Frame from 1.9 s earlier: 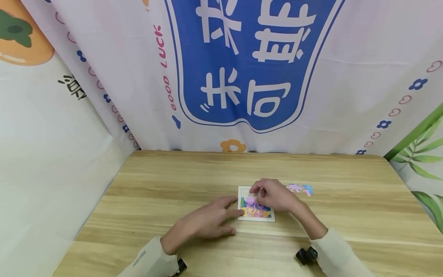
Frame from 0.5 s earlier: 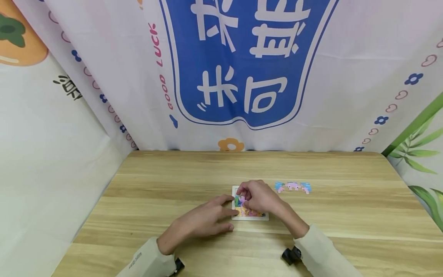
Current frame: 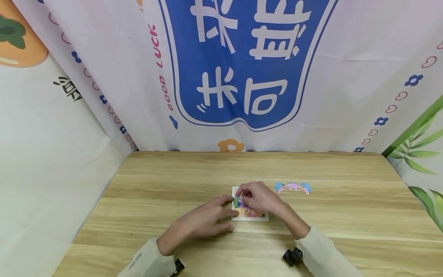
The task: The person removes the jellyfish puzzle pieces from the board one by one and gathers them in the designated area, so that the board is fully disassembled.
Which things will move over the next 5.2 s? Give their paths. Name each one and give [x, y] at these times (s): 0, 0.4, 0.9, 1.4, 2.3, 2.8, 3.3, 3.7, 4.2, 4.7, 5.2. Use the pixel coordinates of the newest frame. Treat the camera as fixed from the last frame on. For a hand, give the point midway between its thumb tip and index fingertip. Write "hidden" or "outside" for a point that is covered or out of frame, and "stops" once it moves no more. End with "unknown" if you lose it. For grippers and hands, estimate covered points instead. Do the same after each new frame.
green and pink puzzle piece: [239, 202] [239, 200] [252, 195] [262, 195] [280, 196] [283, 199] [281, 198] [282, 199] [281, 199] [281, 199] hidden
right hand: [233, 198] [235, 195] [246, 191] [254, 191] [273, 191] [277, 195] [275, 194] [274, 196] [274, 196] [275, 195] [267, 195]

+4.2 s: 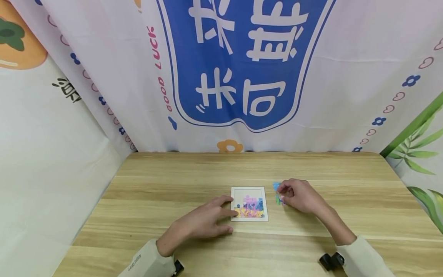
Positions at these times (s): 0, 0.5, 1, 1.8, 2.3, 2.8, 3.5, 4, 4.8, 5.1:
pink and purple puzzle piece: [249, 203] [249, 203] [249, 203] [249, 203] [249, 204] [249, 201] [250, 201] [250, 201] [265, 200] [274, 198]
right hand: [273, 196] [274, 196] [266, 195] [245, 201] [245, 202] [245, 200] [244, 199] [244, 197] [260, 193] [267, 192]

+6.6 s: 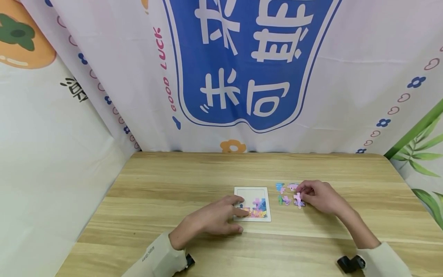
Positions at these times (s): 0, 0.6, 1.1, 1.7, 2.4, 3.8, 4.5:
right hand: [292, 195] [291, 197] [290, 197] [289, 196] [269, 198] [256, 202] [255, 197]

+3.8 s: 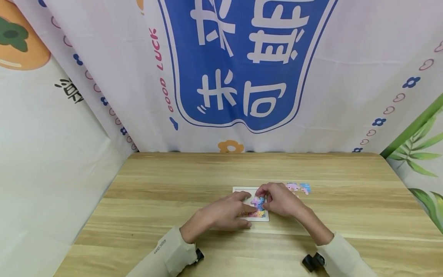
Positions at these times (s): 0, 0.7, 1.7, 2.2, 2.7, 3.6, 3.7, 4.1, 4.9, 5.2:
blue and pink puzzle piece: [259, 202] [259, 201] [273, 196] [284, 196] [299, 198] [312, 200] [312, 200] [311, 200] [308, 200] [307, 200]
right hand: [254, 202] [252, 197] [266, 191] [278, 192] [292, 194] [305, 197] [305, 198] [304, 197] [300, 196] [299, 199]

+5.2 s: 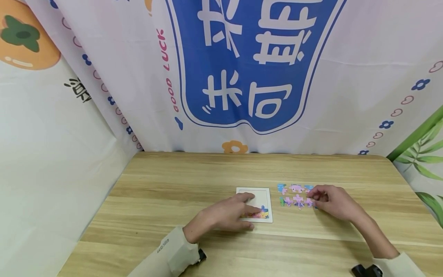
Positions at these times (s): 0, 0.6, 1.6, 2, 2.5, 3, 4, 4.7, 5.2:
left hand: [251, 218] [251, 218] [235, 217] [230, 223] stops
right hand: [304, 200] [304, 200] [269, 197] [254, 201] [242, 206] [241, 211] [238, 207] [238, 206] [244, 207]

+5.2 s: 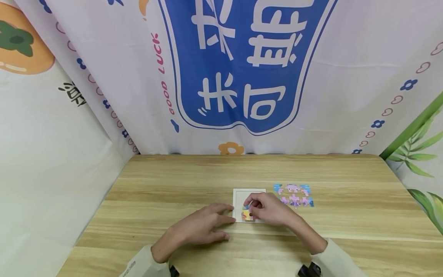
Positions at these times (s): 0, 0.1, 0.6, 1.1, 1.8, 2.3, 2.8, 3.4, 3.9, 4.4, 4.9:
yellow puzzle corner piece with blue tab: [247, 215] [249, 215] [259, 214] [272, 214] [283, 215] [284, 216] [284, 216] [283, 217] hidden hidden hidden
right hand: [241, 208] [243, 208] [253, 207] [264, 207] [276, 209] [277, 212] [278, 214] [274, 212] [261, 208] [251, 209] [246, 212]

